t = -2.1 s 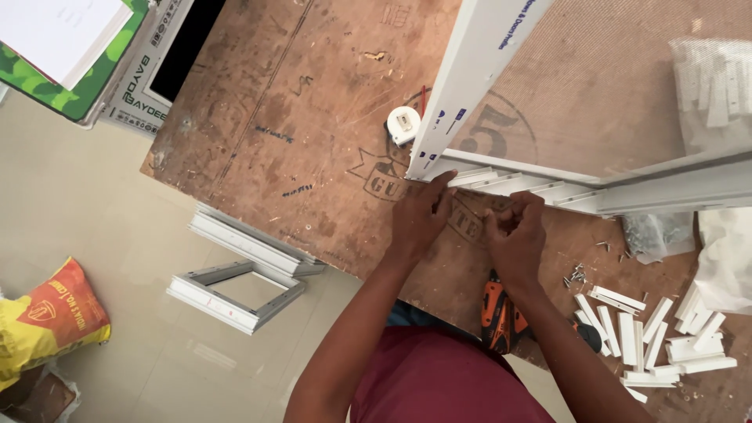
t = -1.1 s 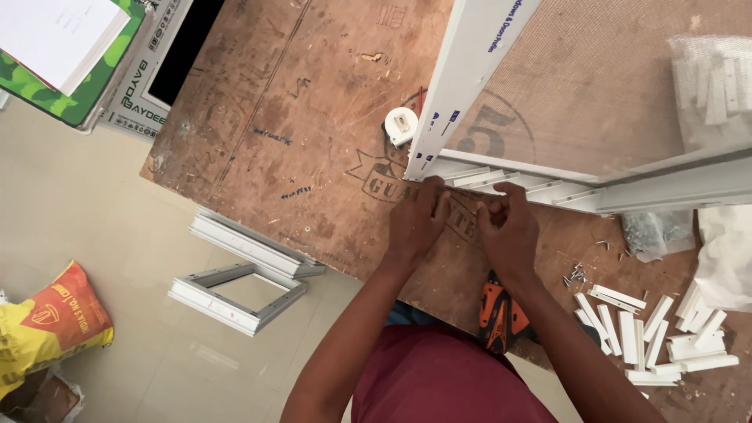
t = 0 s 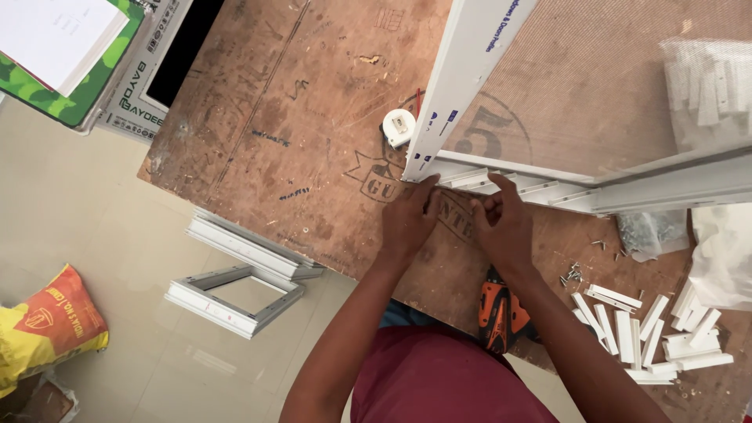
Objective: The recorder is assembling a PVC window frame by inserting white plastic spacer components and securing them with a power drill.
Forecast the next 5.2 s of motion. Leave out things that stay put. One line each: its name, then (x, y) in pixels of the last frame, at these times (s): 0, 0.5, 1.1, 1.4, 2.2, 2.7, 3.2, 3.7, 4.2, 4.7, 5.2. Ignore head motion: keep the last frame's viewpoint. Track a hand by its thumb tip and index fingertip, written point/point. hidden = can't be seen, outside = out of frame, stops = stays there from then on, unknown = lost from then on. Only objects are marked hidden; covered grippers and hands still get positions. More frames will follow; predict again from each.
white plastic spacer strip: (615, 295) (615, 295) (623, 294) (492, 241) (438, 182) (440, 180) (445, 179) (444, 175) (446, 178) (446, 178) (439, 184)
left hand: (438, 193)/(435, 176) (438, 202)/(434, 181) (440, 244)/(436, 231) (453, 257)/(445, 231) (425, 209)/(418, 187) (430, 215)/(421, 185) stops
right hand: (473, 204)/(489, 175) (604, 276)/(608, 262) (599, 290)/(598, 276) (515, 218)/(516, 212) (468, 172)/(469, 175) (466, 173)/(469, 175) (472, 177)/(475, 174) (471, 182)/(469, 173) (439, 199)/(435, 175) stops

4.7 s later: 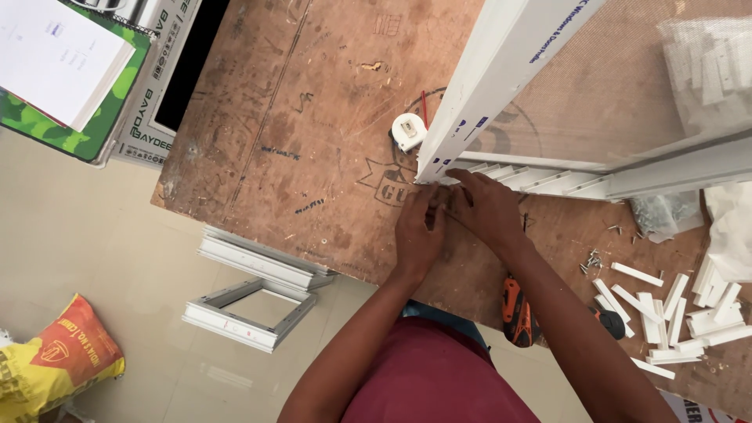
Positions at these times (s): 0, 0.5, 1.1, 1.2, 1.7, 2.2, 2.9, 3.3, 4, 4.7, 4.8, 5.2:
right hand: (455, 190)/(450, 173) (451, 189)/(448, 172) (450, 194)/(451, 162) (461, 192)/(465, 162) (484, 192)/(488, 170) (507, 221)/(511, 204) (448, 186)/(446, 170) (447, 184)/(447, 172) (450, 185)/(447, 165) (613, 243)/(605, 232) (614, 244)/(605, 231) (621, 233)/(614, 224)

